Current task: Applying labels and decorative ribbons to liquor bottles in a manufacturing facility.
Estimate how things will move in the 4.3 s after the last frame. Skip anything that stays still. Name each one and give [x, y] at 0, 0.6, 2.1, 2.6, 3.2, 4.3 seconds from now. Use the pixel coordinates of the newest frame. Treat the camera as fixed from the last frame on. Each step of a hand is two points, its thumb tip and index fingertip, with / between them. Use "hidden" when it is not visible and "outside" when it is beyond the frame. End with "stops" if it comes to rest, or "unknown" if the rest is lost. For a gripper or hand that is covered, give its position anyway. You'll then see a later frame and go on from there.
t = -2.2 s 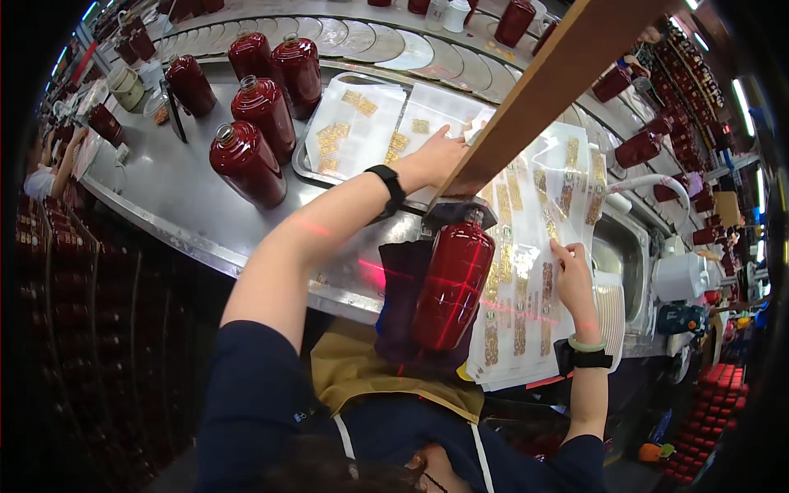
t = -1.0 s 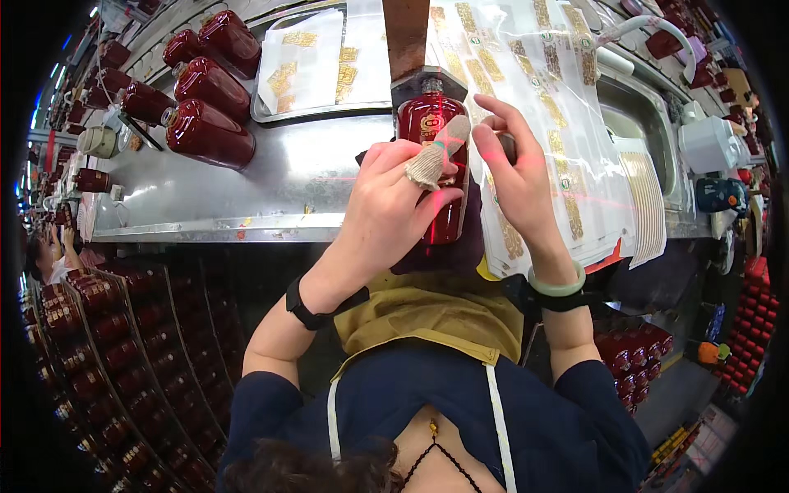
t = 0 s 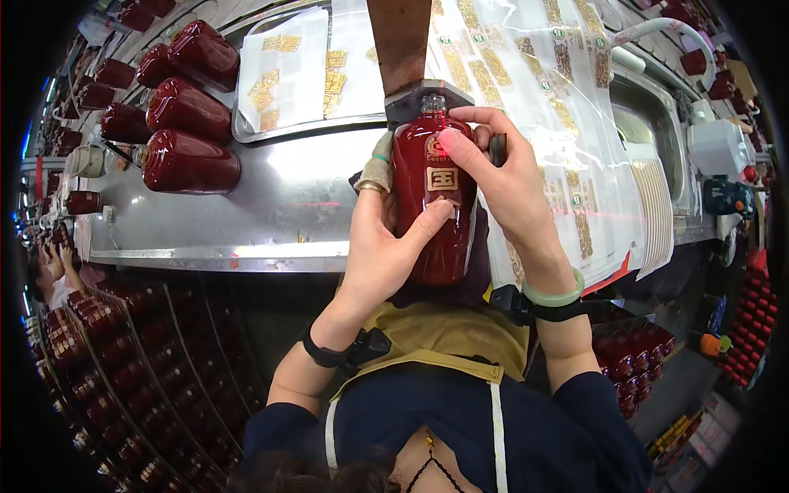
small dark green scraper: [497, 148] [500, 151] hidden [442, 126] [498, 189] [416, 194]
left hand: [448, 202]/[406, 142] [448, 204]/[403, 140] [434, 171]/[400, 126] [452, 185]/[400, 126] [435, 197]/[401, 140] [413, 286]/[364, 150]
right hand: [441, 139]/[451, 121] [447, 137]/[454, 118] [473, 165]/[477, 129] [476, 128]/[433, 103] [450, 194]/[470, 133] [461, 201]/[442, 191]

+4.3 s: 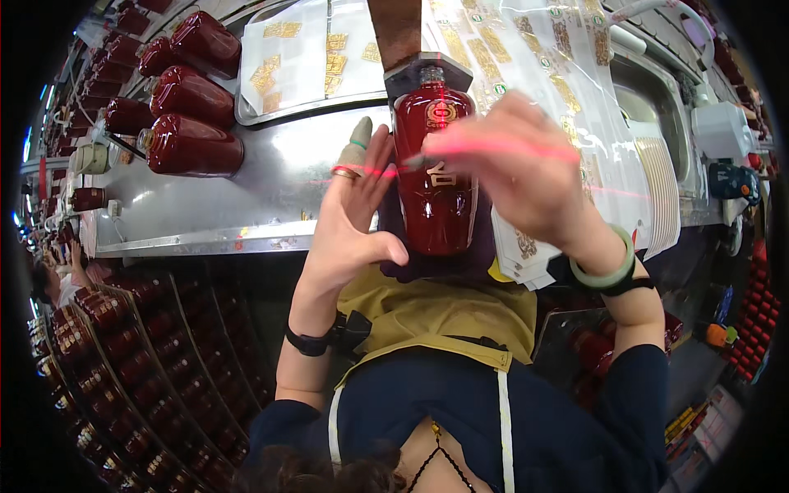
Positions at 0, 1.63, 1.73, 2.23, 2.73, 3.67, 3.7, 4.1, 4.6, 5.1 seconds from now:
small dark green scraper: [415, 161] hidden [423, 144] [491, 109] [483, 112] [520, 127] [521, 125] [500, 135] [468, 151] [429, 172]
left hand: [414, 253]/[365, 126] [322, 138]/[359, 112] [331, 130]/[366, 108] [426, 102]/[424, 96] [414, 114]/[407, 96] [438, 204]/[458, 138] [437, 215]/[458, 149] [380, 250]/[402, 170] [304, 189]/[328, 120] [298, 187]/[348, 128]
right hand: [460, 168]/[441, 157] [430, 259]/[417, 253] [440, 144]/[429, 118] [451, 103]/[466, 95] [442, 110]/[460, 103] [539, 91]/[505, 87] [540, 91]/[508, 85] [461, 169]/[438, 166] [430, 220]/[405, 215] [457, 165]/[449, 155]

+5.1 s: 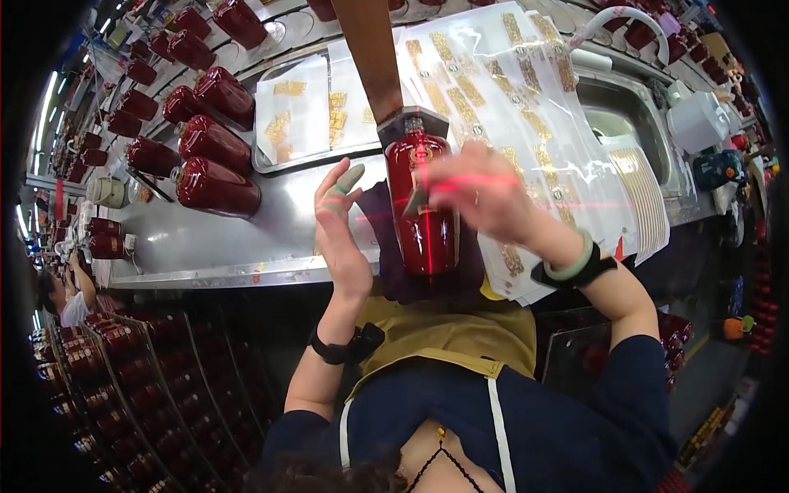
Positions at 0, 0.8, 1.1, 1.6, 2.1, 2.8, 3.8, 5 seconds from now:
gold character label decal: [423, 166] [423, 166] [423, 166] [423, 166] [427, 176] [448, 168] hidden hidden
small dark green scraper: [417, 200] [437, 211] [445, 215] hidden hidden hidden [496, 262] [492, 264]
thin gold ribbon strip: hidden hidden hidden hidden hidden [501, 222] [438, 259] [432, 259]
left hand: [312, 214]/[350, 169] [315, 203]/[350, 161] [310, 200]/[347, 163] [301, 202]/[337, 165] [353, 241]/[362, 182] [441, 256]/[393, 201] [420, 255]/[389, 210] [405, 256]/[384, 216]
right hand: [440, 193]/[431, 184] [430, 219]/[422, 209] [471, 203]/[458, 192] [645, 160]/[650, 170] [659, 161]/[660, 170] [520, 231]/[520, 228] [454, 258]/[462, 258] [450, 257]/[463, 258]

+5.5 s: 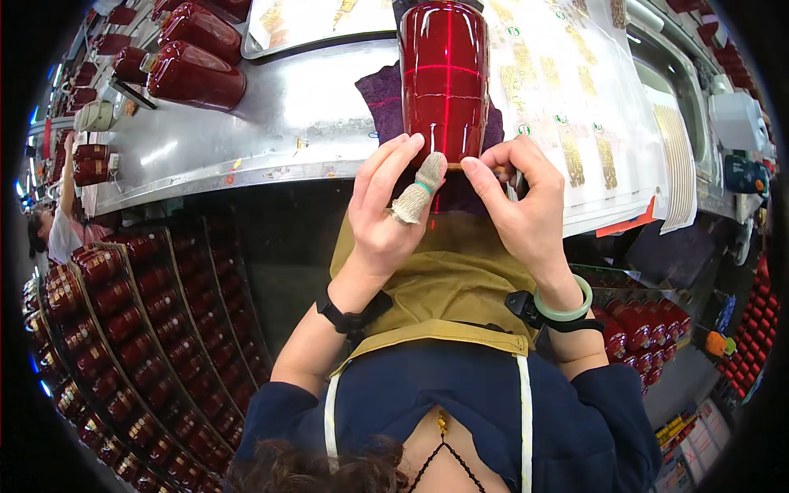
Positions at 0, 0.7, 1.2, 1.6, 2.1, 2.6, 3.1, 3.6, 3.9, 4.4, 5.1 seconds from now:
gold character label decal: hidden [477, 54] [479, 56] [478, 54] [462, 48] [458, 49] [461, 49] [463, 49] [437, 47] [440, 47] [412, 50]
small dark green scraper: [520, 184] [540, 184] [550, 184] [549, 182] [547, 181] [544, 176] [556, 186] [551, 178] [545, 180] stops
thin gold ribbon strip: [452, 165] [454, 167] [460, 167] [465, 165] [461, 166] [459, 165] [459, 171] [467, 165] [459, 167] [472, 165] [466, 166]
left hand: [430, 175]/[436, 160] [419, 160]/[418, 150] [420, 164]/[419, 150] [427, 167]/[420, 143] [421, 161]/[416, 142] [431, 165]/[420, 143] [416, 164]/[404, 138] [438, 165]/[429, 139] [425, 160]/[418, 137] [438, 161]/[429, 139] [436, 163]/[433, 141]
right hand: [467, 165]/[482, 170] [487, 171]/[497, 174] [498, 172]/[508, 177] unknown

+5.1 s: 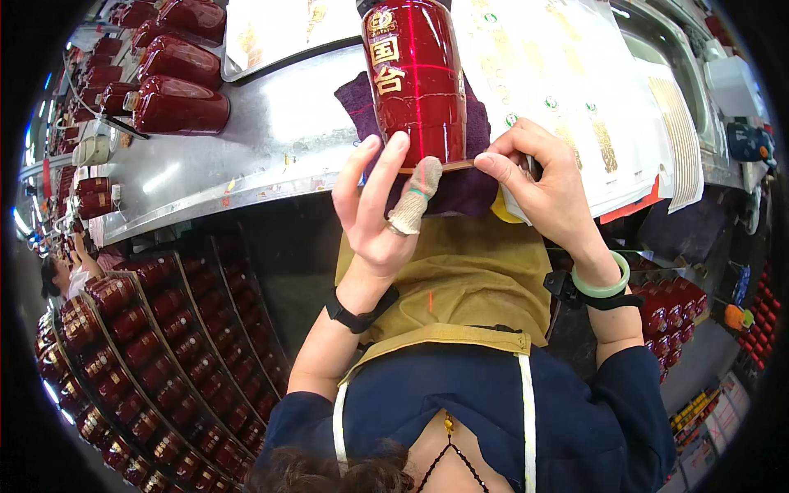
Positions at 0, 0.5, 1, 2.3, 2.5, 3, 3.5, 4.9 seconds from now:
small dark green scraper: [533, 168] [528, 165] [526, 169] [520, 167] [522, 167] [512, 166] [513, 164] [505, 158]
thin gold ribbon strip: [452, 165] [448, 167] [443, 169] stops
left hand: [421, 166]/[412, 145] [418, 167]/[403, 148] [410, 165]/[397, 146] [404, 163]/[394, 150] [412, 166]/[399, 146] [403, 162]/[396, 152] [418, 167]/[401, 145] [408, 169]/[396, 147]
right hand: [477, 162]/[490, 161] [474, 164]/[485, 159] [472, 166]/[486, 159] [467, 164]/[484, 161] [471, 165]/[487, 161] [459, 164]/[477, 159] [460, 161]/[476, 157] [455, 148]/[464, 158]

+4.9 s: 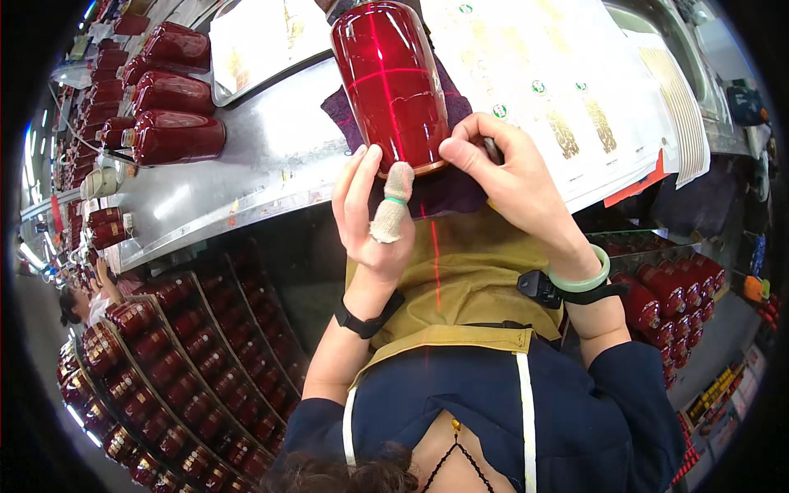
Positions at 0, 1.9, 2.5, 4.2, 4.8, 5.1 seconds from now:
gold character label decal: hidden [345, 62] [345, 62] hidden [414, 46] [406, 44]
small dark green scraper: [492, 150] [466, 178] [464, 177] [463, 187] [476, 175] [472, 175]
left hand: [398, 173]/[380, 154] [394, 170]/[380, 152] [392, 166]/[353, 129] [402, 165]/[374, 123] [392, 172]/[352, 131] [393, 171]/[354, 126]
right hand: [439, 147]/[451, 156] [466, 147]/[465, 140] [471, 145]/[469, 141] [461, 155]/[465, 149] [476, 144]/[479, 140] [475, 148]/[478, 144]

